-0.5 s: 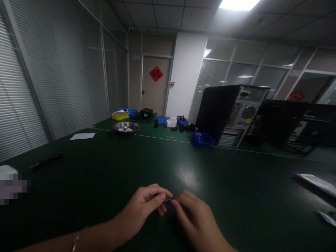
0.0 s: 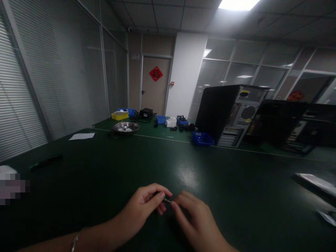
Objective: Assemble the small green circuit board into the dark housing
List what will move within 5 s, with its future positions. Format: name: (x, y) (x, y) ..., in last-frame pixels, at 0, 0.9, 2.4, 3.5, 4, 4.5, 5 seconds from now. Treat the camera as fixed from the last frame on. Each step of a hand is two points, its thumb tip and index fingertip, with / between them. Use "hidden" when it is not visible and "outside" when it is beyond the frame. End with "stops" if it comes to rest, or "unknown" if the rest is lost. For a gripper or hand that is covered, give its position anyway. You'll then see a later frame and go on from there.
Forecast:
small dark housing: (163, 198) (164, 199) (163, 190) (162, 193) stops
left hand: (167, 193)/(172, 196) (168, 196)/(172, 198) (166, 195)/(169, 183) (168, 197)/(169, 192) (166, 196)/(168, 191) (166, 194)/(167, 187) (168, 197)/(164, 190)

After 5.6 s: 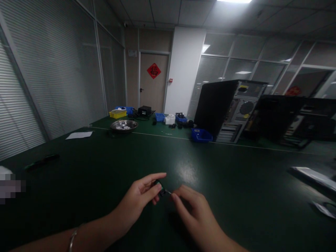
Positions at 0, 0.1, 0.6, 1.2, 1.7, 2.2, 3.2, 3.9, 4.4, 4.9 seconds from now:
small dark housing: (161, 188) (159, 188) (165, 209) (166, 212) (165, 209) (164, 192) stops
small green circuit board: (169, 192) (170, 191) (172, 190) (172, 190) (173, 189) (175, 191) (165, 211) (173, 209) stops
left hand: (163, 185)/(166, 176) (164, 186)/(165, 179) (172, 217)/(174, 213) (174, 234)/(177, 205) (175, 228)/(172, 206) (169, 203)/(169, 188) (167, 198)/(168, 184) stops
right hand: (173, 195)/(172, 208) (173, 194)/(173, 207) (176, 193)/(173, 204) (177, 194)/(174, 204) (177, 194)/(174, 202) (177, 199)/(173, 201) (172, 215)/(163, 216) (182, 218)/(172, 220) (172, 215)/(172, 206) (175, 217)/(170, 207)

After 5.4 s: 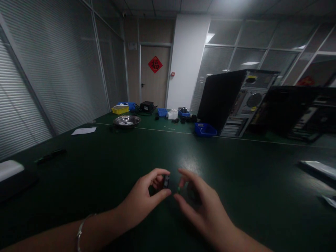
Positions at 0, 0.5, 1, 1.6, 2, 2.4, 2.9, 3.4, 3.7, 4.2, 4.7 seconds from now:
small dark housing: (166, 181) (173, 196) (173, 197) (172, 197) (172, 198) (171, 197) (171, 200) (166, 191) (170, 187) (168, 187) (167, 188)
small green circuit board: (179, 188) (177, 197) (177, 198) (176, 199) (176, 199) (175, 201) (173, 203) (166, 190) stops
left hand: (170, 193)/(171, 177) (182, 221)/(180, 194) (182, 222)/(180, 195) (182, 221)/(179, 196) (175, 195)/(180, 192) (176, 205)/(180, 195) (174, 203)/(177, 192) (174, 199)/(178, 183) (172, 191)/(178, 182) (170, 191)/(176, 183) (170, 193)/(176, 185)
right hand: (181, 197)/(178, 173) (178, 207)/(178, 179) (179, 208)/(178, 180) (178, 209)/(174, 183) (179, 209)/(173, 185) (178, 215)/(170, 189) (183, 205)/(177, 184) (182, 190)/(179, 184) (183, 184)/(186, 201) (177, 190)/(181, 204) (177, 192)/(179, 204)

